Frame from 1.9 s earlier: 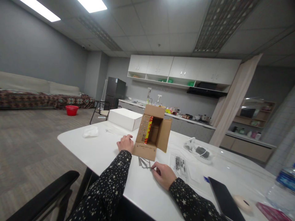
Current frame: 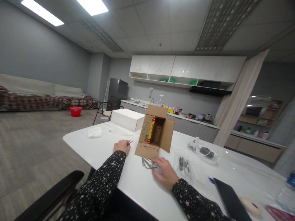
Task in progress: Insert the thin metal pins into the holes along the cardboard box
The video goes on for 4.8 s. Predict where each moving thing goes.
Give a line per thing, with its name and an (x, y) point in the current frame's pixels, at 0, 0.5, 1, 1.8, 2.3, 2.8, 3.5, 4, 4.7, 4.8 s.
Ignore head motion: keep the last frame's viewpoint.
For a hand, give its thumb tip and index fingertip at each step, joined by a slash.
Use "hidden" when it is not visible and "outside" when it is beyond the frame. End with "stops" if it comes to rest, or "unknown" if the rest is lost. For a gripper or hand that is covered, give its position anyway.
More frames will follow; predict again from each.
thin metal pin: hidden hidden hidden (143, 159) (143, 160) (143, 158) (141, 144) stops
left hand: (128, 146)/(129, 146) (128, 146)/(129, 146) (130, 146)/(130, 146) (144, 164)/(143, 160) (143, 165)/(143, 161) (144, 159)/(142, 160) (141, 146)/(142, 147) (141, 144)/(142, 145) (143, 145)/(143, 146) (143, 146)/(143, 147)

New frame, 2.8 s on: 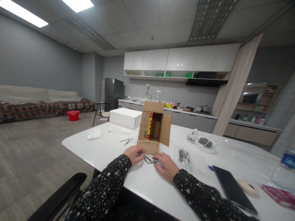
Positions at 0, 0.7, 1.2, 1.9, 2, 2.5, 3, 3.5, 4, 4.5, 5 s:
thin metal pin: (143, 154) (140, 141) (140, 141) (141, 141) (142, 141) (142, 141) (142, 141) (142, 142) hidden hidden hidden
left hand: (144, 155)/(142, 156) (140, 142)/(141, 144) (140, 141)/(141, 142) (141, 142)/(142, 143) (142, 143)/(142, 143) (142, 143)/(142, 144) (142, 143)/(142, 144) (141, 144)/(142, 144) (142, 146)/(143, 144) (143, 149)/(144, 148) (146, 155)/(145, 156)

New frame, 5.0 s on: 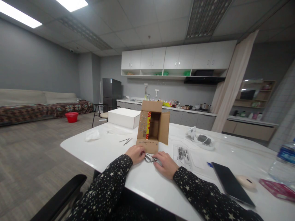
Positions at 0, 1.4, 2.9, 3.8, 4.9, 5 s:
thin metal pin: (145, 156) (145, 155) (144, 153) (142, 143) stops
left hand: (145, 154)/(144, 155) (145, 159)/(145, 157) (143, 151)/(144, 154) (141, 144)/(143, 144) stops

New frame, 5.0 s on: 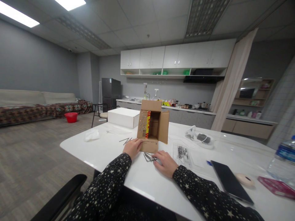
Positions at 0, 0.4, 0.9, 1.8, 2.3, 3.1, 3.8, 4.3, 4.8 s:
thin metal pin: hidden hidden hidden hidden hidden (149, 157) (149, 156) (147, 151) (146, 148)
left hand: (141, 143)/(143, 143) (141, 148)/(144, 144) (144, 154)/(146, 154) (143, 158)/(147, 158) (143, 159)/(147, 159) (146, 158)/(147, 160) (147, 157)/(147, 159) (146, 151)/(150, 151) (146, 150)/(148, 150)

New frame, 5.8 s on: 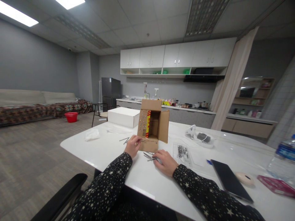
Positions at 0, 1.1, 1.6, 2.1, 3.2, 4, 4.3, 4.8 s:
left hand: (139, 142)/(142, 141) (142, 141)/(145, 141) (144, 142)/(145, 143) (146, 153)/(148, 153) (147, 157)/(148, 156) (148, 157)/(148, 157) (148, 157)/(148, 156) (147, 154)/(147, 153)

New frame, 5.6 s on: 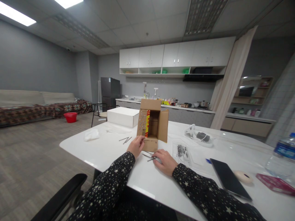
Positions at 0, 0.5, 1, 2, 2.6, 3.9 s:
left hand: (143, 141)/(146, 139) (142, 139)/(145, 138) (142, 140)/(145, 139) (143, 141)/(146, 140) (143, 143)/(145, 143) (146, 154)/(147, 154)

